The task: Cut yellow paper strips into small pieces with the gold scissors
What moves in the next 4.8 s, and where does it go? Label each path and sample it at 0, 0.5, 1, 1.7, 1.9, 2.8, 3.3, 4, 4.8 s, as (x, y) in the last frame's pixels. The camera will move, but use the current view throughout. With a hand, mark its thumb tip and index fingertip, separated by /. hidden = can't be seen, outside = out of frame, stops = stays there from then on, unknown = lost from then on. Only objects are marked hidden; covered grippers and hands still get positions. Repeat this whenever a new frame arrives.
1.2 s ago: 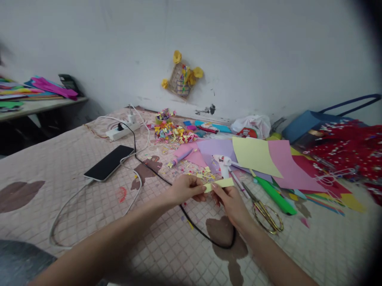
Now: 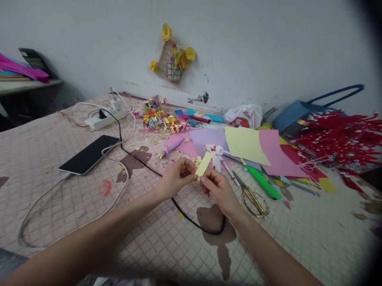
yellow paper strip: (204, 165) (203, 165) (202, 165) (201, 172) (201, 174) (202, 173) (201, 176) (198, 188) (198, 191)
left hand: (200, 178)/(196, 171) (201, 178)/(199, 173) (200, 177)/(200, 173) (198, 175)/(200, 173) (198, 176)/(200, 175) (200, 176)/(203, 173) (200, 174)/(200, 173) (203, 176)/(199, 177) (203, 176)/(199, 181)
right hand: (202, 178)/(204, 183) (204, 178)/(205, 175) (205, 178)/(203, 175) (206, 178)/(203, 176) (206, 178)/(203, 176) (210, 178)/(205, 177) (208, 178)/(205, 176) (210, 175)/(206, 181) (206, 176)/(205, 183)

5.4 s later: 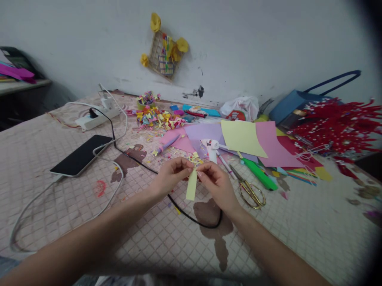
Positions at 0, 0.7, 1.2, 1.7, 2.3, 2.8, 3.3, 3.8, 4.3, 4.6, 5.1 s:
yellow paper strip: (192, 185) (195, 171) (195, 171) (194, 172) (190, 178) (191, 180) (190, 178) (190, 178) (188, 179) (187, 180) (189, 183)
right hand: (199, 173)/(197, 172) (200, 174)/(197, 171) (201, 173)/(198, 171) (201, 173)/(198, 172) (202, 171)/(198, 176) (201, 171)/(200, 177) (199, 173)/(198, 179) stops

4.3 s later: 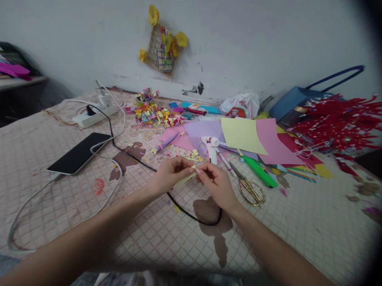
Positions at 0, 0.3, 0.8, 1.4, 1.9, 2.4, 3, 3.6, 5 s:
yellow paper strip: (187, 177) (186, 177) (188, 181) (187, 182) (186, 181) (186, 181) (187, 181) (187, 185) (191, 174)
left hand: (196, 170)/(195, 169) (194, 167)/(194, 170) (195, 171)/(194, 172) (195, 172)/(194, 173) (195, 171)/(192, 173) (196, 169)/(194, 175) (197, 172)/(194, 173) (196, 170)/(191, 176) (195, 168)/(191, 168)

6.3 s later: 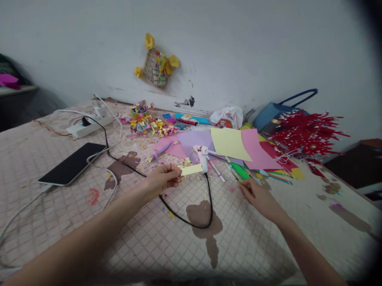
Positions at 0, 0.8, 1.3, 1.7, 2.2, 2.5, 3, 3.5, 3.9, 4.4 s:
yellow paper strip: (191, 169) (189, 165) (193, 171) (192, 175) (186, 157) (184, 156) (188, 160) stops
gold scissors: (240, 183) (203, 176) (204, 170) (201, 171) (205, 175) (195, 189) (191, 189) stops
left hand: (183, 172)/(179, 173) (183, 170)/(182, 170) (184, 171)/(188, 168) (188, 173)/(183, 177) (180, 164)/(177, 166) (177, 161)/(174, 165) (180, 165)/(178, 168) (182, 167)/(180, 171) stops
right hand: (240, 187)/(242, 189) (201, 177)/(197, 185) (196, 175)/(201, 183) (192, 175)/(197, 180) (206, 176)/(199, 183) (191, 192)/(193, 199) (188, 190)/(192, 200) stops

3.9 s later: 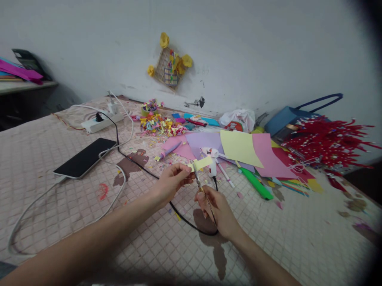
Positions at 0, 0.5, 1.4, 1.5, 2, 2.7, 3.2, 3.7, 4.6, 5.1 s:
yellow paper strip: (201, 164) (200, 164) hidden hidden hidden (190, 182) stops
gold scissors: (203, 193) (203, 193) (206, 186) (208, 180) (205, 179) (202, 198) (201, 197) (204, 192) (209, 202) (209, 204)
small yellow paper piece: hidden hidden (192, 171) (194, 175) (193, 178) (185, 166) (185, 166) (190, 169) stops
left hand: (193, 170)/(190, 174) (193, 170)/(190, 173) (195, 172)/(190, 176) (197, 176)/(192, 179) (194, 173)/(191, 179) (183, 165)/(182, 169) (183, 165)/(183, 170) (190, 167)/(187, 174) (194, 176)/(188, 177) (194, 179)/(187, 178)
right hand: (198, 192)/(197, 202) (197, 192)/(198, 203) (202, 186)/(200, 197) (200, 183)/(201, 190) (203, 178)/(200, 189) (206, 187)/(199, 214) (205, 185)/(198, 213) (208, 183)/(201, 206) (210, 193)/(207, 217) (210, 198)/(207, 223)

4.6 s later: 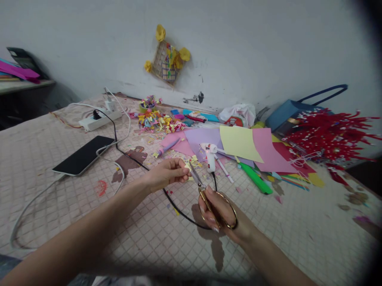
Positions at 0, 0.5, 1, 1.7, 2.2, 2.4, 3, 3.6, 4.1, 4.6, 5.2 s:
gold scissors: (206, 196) (206, 198) (211, 185) (204, 177) (203, 167) (204, 167) (205, 166) (200, 179) (197, 182) stops
small yellow paper piece: (187, 166) (187, 166) (184, 170) (178, 166) (191, 168) (192, 169) (192, 171) (186, 158) stops
left hand: (191, 172)/(186, 172) (191, 174)/(185, 173) (186, 175)/(183, 176) (180, 163)/(180, 167) (192, 169)/(192, 178) (194, 172)/(194, 178) (192, 172)/(188, 176) (186, 161)/(184, 164) stops
right hand: (207, 188)/(204, 212) (206, 193)/(204, 217) (208, 181)/(206, 198) (195, 181)/(201, 186) (194, 172)/(194, 174) (195, 172)/(196, 175) (197, 170)/(199, 177) (194, 179)/(195, 190) (191, 181)/(197, 193) stops

